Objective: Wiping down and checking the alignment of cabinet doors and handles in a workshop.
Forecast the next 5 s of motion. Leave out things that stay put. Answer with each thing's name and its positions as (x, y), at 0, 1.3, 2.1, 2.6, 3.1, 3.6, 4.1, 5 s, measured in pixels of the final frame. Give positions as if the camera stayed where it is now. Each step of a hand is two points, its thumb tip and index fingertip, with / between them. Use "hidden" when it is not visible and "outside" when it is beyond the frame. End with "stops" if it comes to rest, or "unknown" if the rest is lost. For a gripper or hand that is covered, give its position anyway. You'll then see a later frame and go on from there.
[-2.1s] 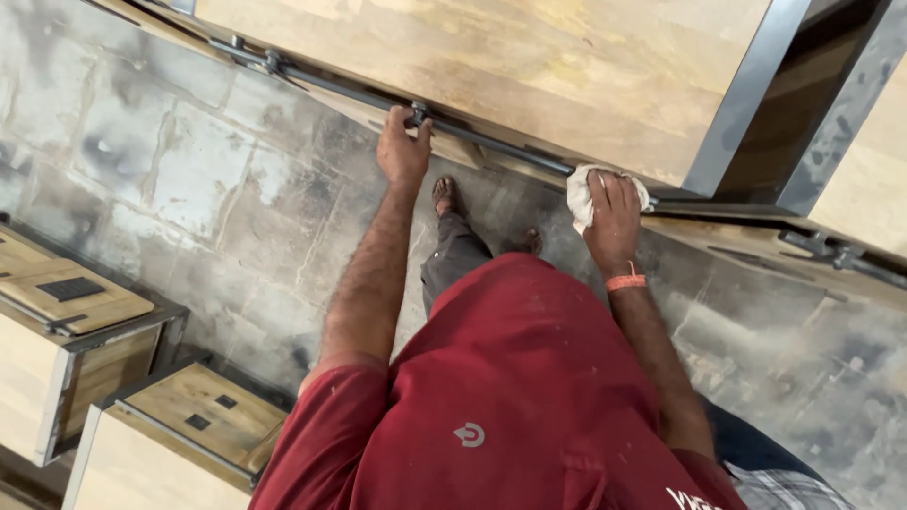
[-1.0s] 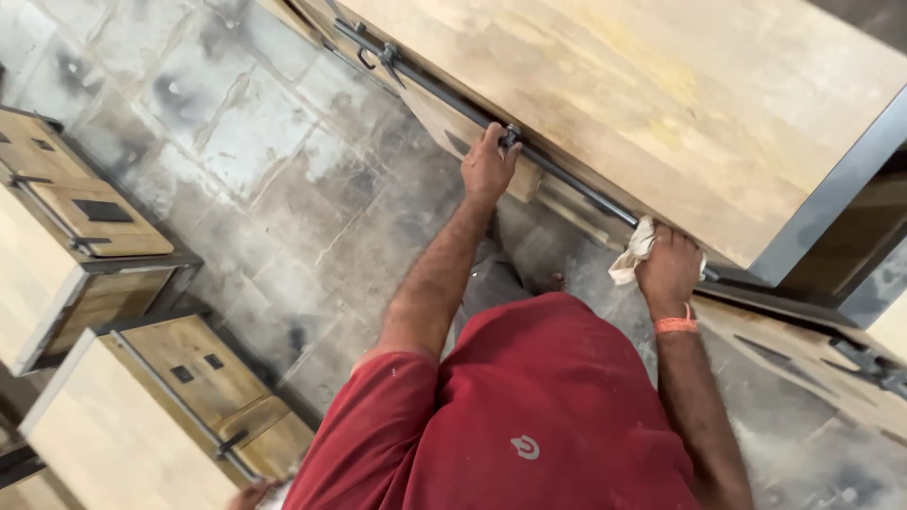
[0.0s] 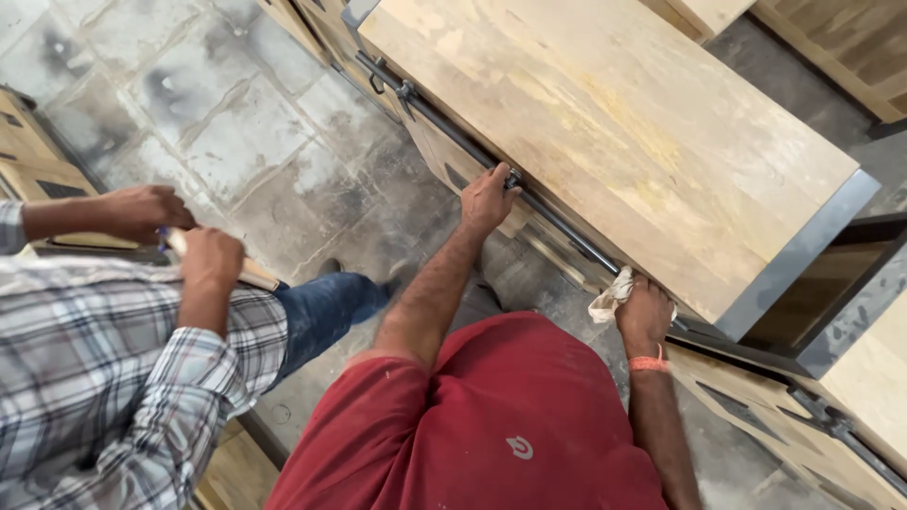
white wiping cloth: (611, 296) (623, 291) (626, 292) (627, 284) (628, 283) (626, 281) (624, 289) (629, 302)
left hand: (520, 188)/(506, 172) (414, 134)/(402, 107) (436, 143)/(436, 127) (479, 186)/(497, 182) (478, 185)/(489, 181) (521, 181)/(500, 161) (521, 176)/(510, 164) (579, 158)/(553, 107)
right hand: (629, 295)/(636, 276) (641, 300)/(648, 272) (643, 298)/(651, 269) (639, 294)/(648, 262) (637, 295)/(650, 261) (636, 290)/(647, 258) (634, 296)/(647, 265) (640, 319)/(646, 281)

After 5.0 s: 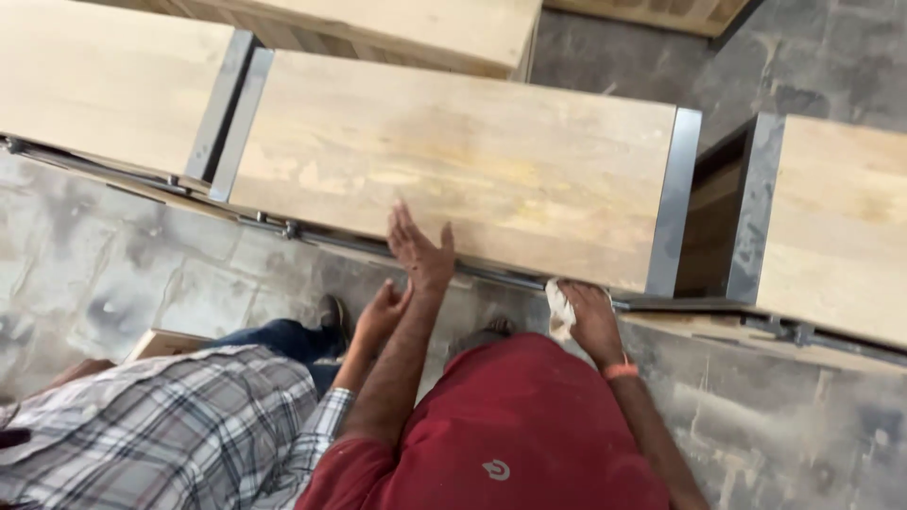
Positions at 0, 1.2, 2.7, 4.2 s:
white wiping cloth: (561, 309) (605, 367) (684, 347) outside
left hand: (447, 225)/(400, 203) (506, 200)/(471, 152) (576, 341)/(578, 322) (526, 346)/(517, 344)
right hand: (579, 316)/(562, 285) (615, 375)/(638, 365) (671, 379)/(675, 358) outside

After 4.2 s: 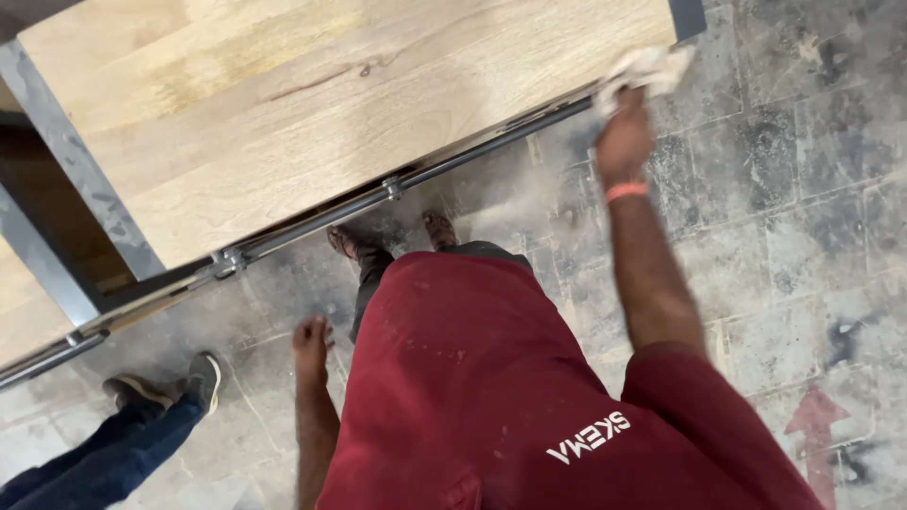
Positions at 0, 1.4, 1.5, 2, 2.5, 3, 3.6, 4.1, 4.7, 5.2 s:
white wiping cloth: (642, 74) (539, 204) (506, 223) (397, 227) (469, 195) (336, 233) (205, 297) (258, 251) (220, 253) (240, 226)
wooden sliding cabinet door: (309, 231) (404, 244) (412, 240) (400, 250) (378, 251) (351, 220) (235, 255) (235, 255) (235, 255) (206, 254)
left hand: (319, 318)/(319, 316) (362, 258)/(328, 244) (368, 257)/(340, 245) (385, 263)/(360, 244) (405, 257)/(381, 233) (411, 261)/(397, 236) (352, 392)/(353, 391) (311, 397)/(313, 395) (317, 395)/(324, 394) (312, 391)/(319, 389)
right hand: (618, 112)/(632, 81) (542, 228)/(546, 209) (513, 245)/(511, 224) (424, 246)/(396, 235) (480, 214)/(472, 197) (362, 233)/(329, 223) (234, 295)/(200, 297) (287, 246)/(255, 248) (242, 251)/(203, 247) (267, 224)/(232, 221)

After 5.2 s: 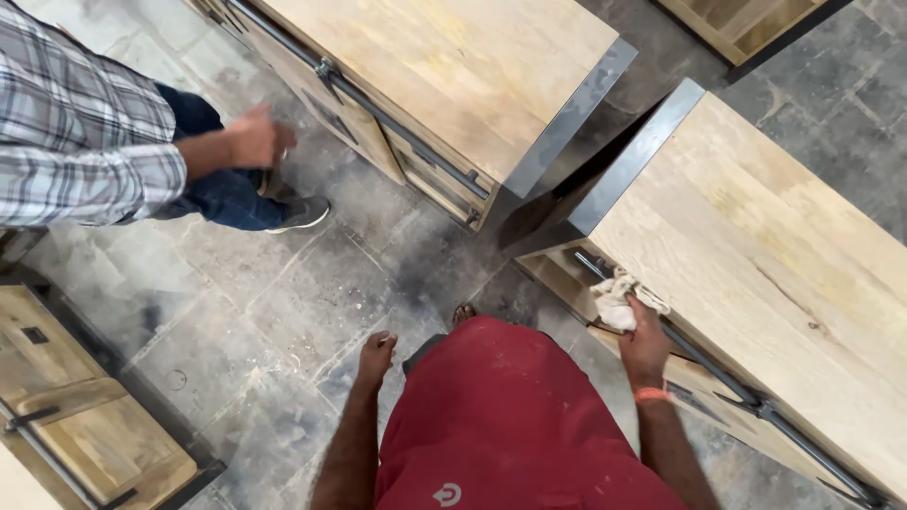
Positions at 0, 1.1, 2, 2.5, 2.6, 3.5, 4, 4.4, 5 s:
white wiping cloth: (621, 299) (703, 442) outside (658, 423) (645, 407) (545, 333) (588, 346) (608, 406) outside
wooden sliding cabinet door: (716, 404) (726, 492) outside (698, 442) (685, 427) (609, 353) (635, 403) (646, 448) outside
left hand: (396, 335)/(390, 331) (391, 339)/(390, 337) (431, 344)/(429, 335) (412, 358)/(407, 352) (410, 357)/(405, 353) (375, 330)/(372, 324) (360, 323)/(361, 318) (367, 306)/(367, 301) (380, 330)/(380, 322)
right hand: (629, 326)/(629, 296) (689, 455)/(707, 433) (693, 504)/outside (649, 419)/(678, 417) (639, 402)/(670, 398) (534, 345)/(580, 316) (583, 363)/(605, 330) (607, 420)/(619, 388) outside

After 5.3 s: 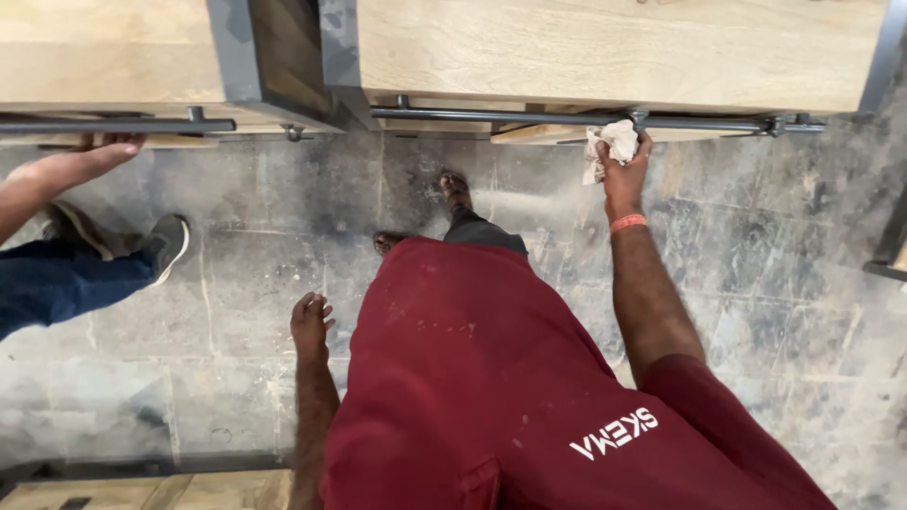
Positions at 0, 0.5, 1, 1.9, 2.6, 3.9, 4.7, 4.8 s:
white wiping cloth: (611, 146) (582, 131) (498, 104) (308, 186) (181, 227) (76, 259) outside outside
wooden sliding cabinet door: (631, 133) (639, 118) (512, 131) (512, 180) hidden hidden hidden hidden
left hand: (318, 298)/(313, 293) (338, 295)/(335, 292) (351, 318)/(347, 316) (433, 382)/(432, 382) (389, 388)/(392, 387) (341, 389)/(347, 389) (312, 413)/(317, 411) (309, 406)/(314, 406)
right hand: (599, 144)/(632, 124) (570, 135)/(603, 107) (495, 121)/(496, 94) (330, 195)/(299, 188) (207, 223)/(178, 230) (99, 250)/(70, 262) outside outside

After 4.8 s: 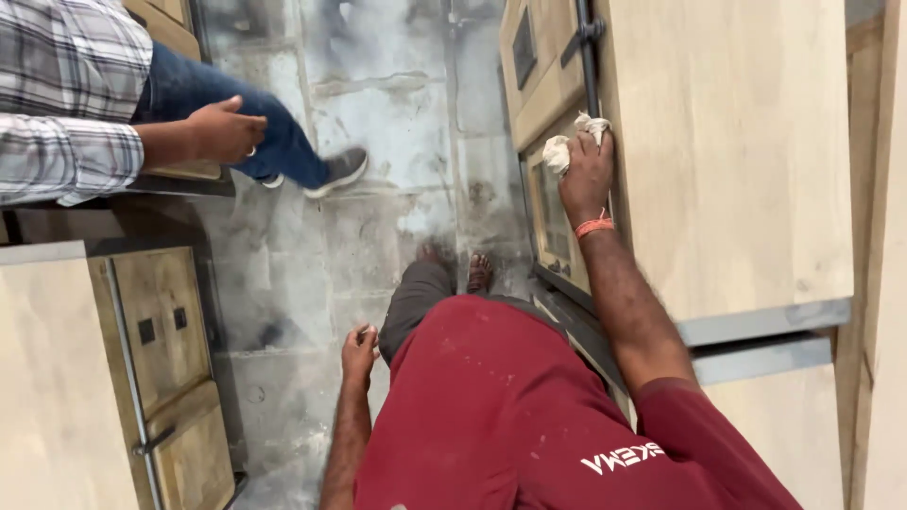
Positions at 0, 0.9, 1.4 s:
white wiping cloth: (570, 144) (486, 172) outside
left hand: (373, 327)/(368, 323) (307, 184)/(304, 181) (347, 175)/(348, 180)
right hand: (573, 166)/(569, 142) (493, 196)/(491, 167) outside

